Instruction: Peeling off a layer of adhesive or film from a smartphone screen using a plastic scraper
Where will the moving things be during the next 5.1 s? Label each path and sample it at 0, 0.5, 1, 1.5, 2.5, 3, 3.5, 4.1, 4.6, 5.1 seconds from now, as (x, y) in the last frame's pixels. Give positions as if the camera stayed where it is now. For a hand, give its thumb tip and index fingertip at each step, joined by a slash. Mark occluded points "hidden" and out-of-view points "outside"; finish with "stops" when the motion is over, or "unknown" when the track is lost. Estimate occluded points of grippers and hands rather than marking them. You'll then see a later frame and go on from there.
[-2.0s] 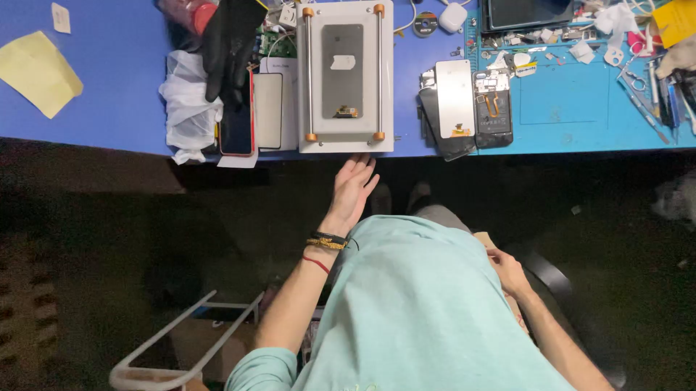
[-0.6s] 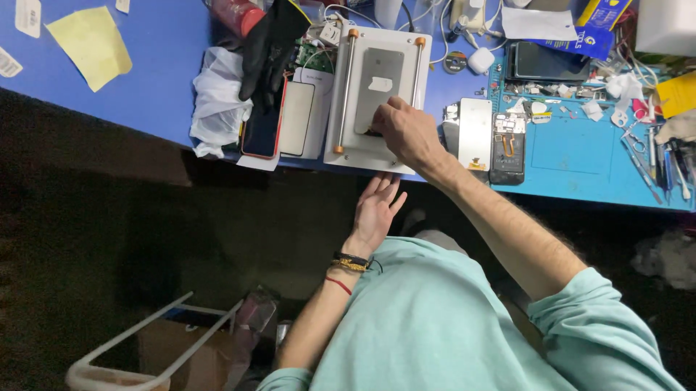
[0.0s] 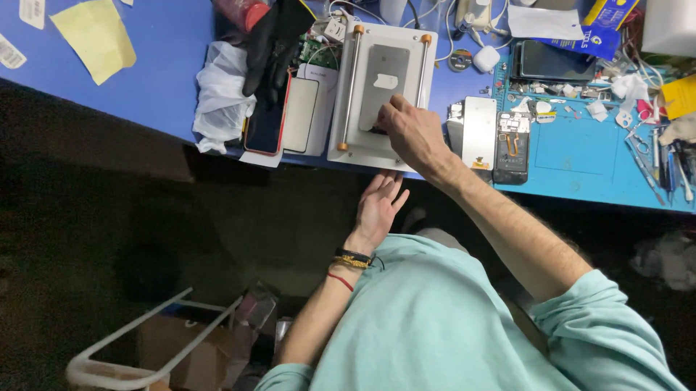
phone display panel with white sticker: (384, 88) (385, 88) (385, 88) (384, 88) (384, 88) (383, 85) (381, 85) (371, 116) (376, 116) (395, 114)
left hand: (395, 183)/(390, 160) (394, 183)/(391, 161) (393, 185)/(389, 165) (392, 185)/(389, 163) (380, 196)/(385, 186) (359, 133)/(352, 121) (361, 125)/(351, 117) (363, 124)/(356, 124) (369, 124)/(362, 125) (385, 129)/(382, 128)
right hand: (387, 121)/(386, 121) (391, 122)/(390, 121) (390, 123)/(388, 116) (390, 122)/(389, 118) (384, 123)/(388, 118) (387, 117)/(385, 117) (384, 120)/(385, 117) (386, 124)/(390, 124) (389, 121)/(392, 120) (409, 120)/(412, 120)

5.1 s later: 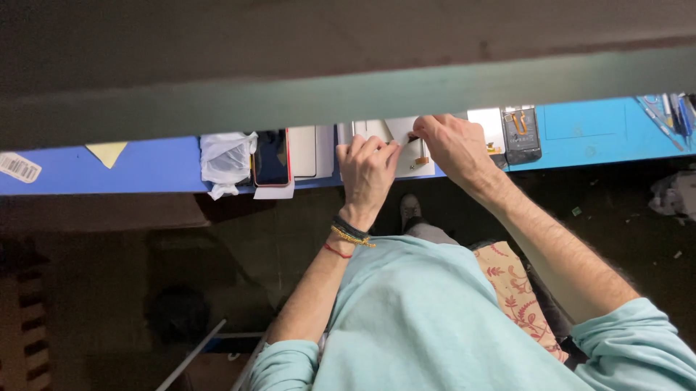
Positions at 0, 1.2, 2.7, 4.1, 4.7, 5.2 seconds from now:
phone display panel with white sticker: (402, 126) (446, 159) (601, 141) (594, 132) stops
left hand: (400, 147)/(397, 147) (439, 159)/(440, 149) (531, 206)/(530, 203) (432, 188)/(410, 176) (413, 171)/(402, 165) (421, 202)/(420, 189)
right hand: (420, 130)/(422, 129) (471, 169)/(478, 175) (612, 156)/(602, 122) (495, 234)/(495, 221) (487, 238)/(487, 226) (476, 236)/(475, 227)

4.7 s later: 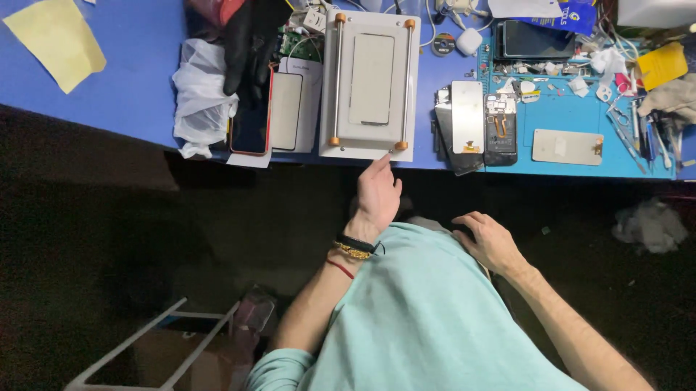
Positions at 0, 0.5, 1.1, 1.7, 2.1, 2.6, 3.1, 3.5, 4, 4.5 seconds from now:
left hand: (389, 154)/(380, 150) (392, 185)/(393, 172) (384, 121)/(384, 124) (395, 119)/(395, 120) (399, 120)/(401, 119) (382, 120)/(387, 116) (382, 116)/(388, 118) (376, 120)/(389, 104) (375, 108)/(384, 105) (323, 114)/(326, 106)
right hand: (455, 235)/(456, 224) (444, 232)/(444, 223) (449, 235)/(450, 228) (451, 236)/(452, 228) (451, 238)/(451, 230) (448, 243)/(450, 237) (449, 241)/(451, 235) (451, 239)/(453, 234) (453, 238)/(454, 231) (438, 171)/(437, 156)

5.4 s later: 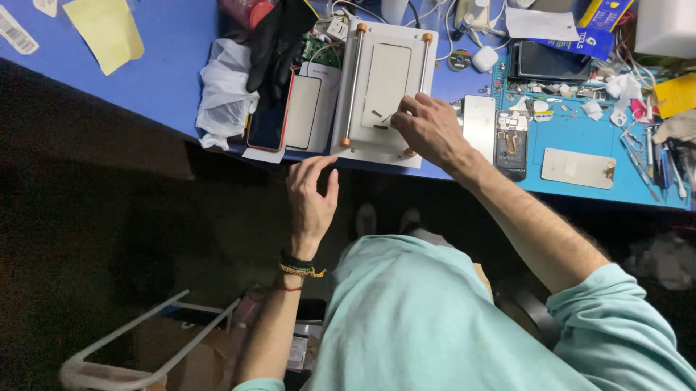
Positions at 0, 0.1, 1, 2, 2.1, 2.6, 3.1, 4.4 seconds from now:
clear screen glass with black border: (386, 87) (386, 87) (405, 137) (425, 160) (424, 163) (457, 154) (650, 201) hidden
left hand: (334, 172)/(336, 158) (339, 172)/(342, 159) (381, 145)/(394, 146) (411, 170)/(418, 171) (409, 173)/(417, 173) (385, 175)/(418, 190) (459, 221)/(477, 243) (549, 250)/(534, 254)
right hand: (396, 124)/(397, 123) (402, 122)/(401, 123) (423, 178)/(420, 180) (471, 147)/(423, 150) (463, 140)/(414, 142) (506, 142)/(449, 132) outside/(634, 180) (583, 308)/(574, 308)

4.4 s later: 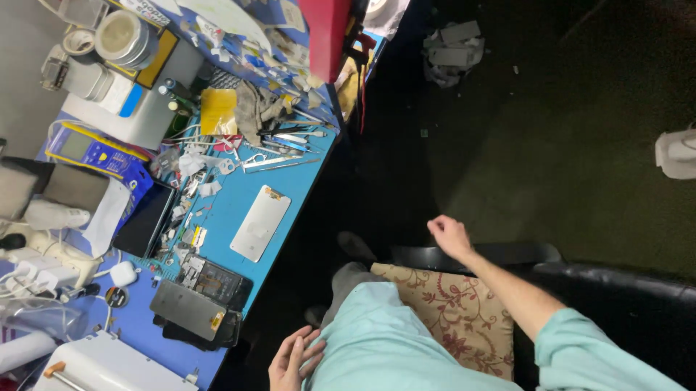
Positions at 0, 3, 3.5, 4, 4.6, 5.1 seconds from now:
left hand: (299, 333)/(310, 329) (292, 340)/(283, 338) (292, 330)/(283, 332) (342, 325)/(328, 322) (295, 263)/(287, 275) (294, 266)/(276, 275)
right hand: (429, 223)/(430, 225) (325, 225)/(311, 207) (316, 224)/(315, 211) (320, 227)/(323, 217) (312, 250)/(306, 242) (282, 199)/(277, 196)

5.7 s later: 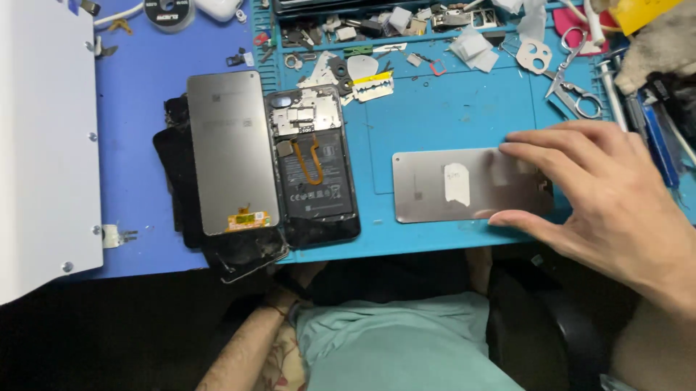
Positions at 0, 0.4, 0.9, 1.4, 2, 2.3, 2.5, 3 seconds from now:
phone display panel with white sticker: (473, 184) (480, 176) (484, 218) (485, 247) (450, 239) (453, 166) (462, 147) (454, 160)
left hand: (349, 272)/(329, 252) (353, 283)/(336, 257) (393, 324)/(388, 277) (466, 332)/(462, 255) (448, 287)/(432, 249) (437, 193)/(431, 181) (442, 167)/(440, 155) (441, 180)/(440, 161)
right hand: (499, 221)/(510, 148) (494, 225)/(489, 141) (515, 225)/(519, 213) (509, 281)/(521, 258) (505, 347)/(500, 294) (527, 201)/(530, 159) (508, 178)/(521, 145) (489, 151)/(501, 119)

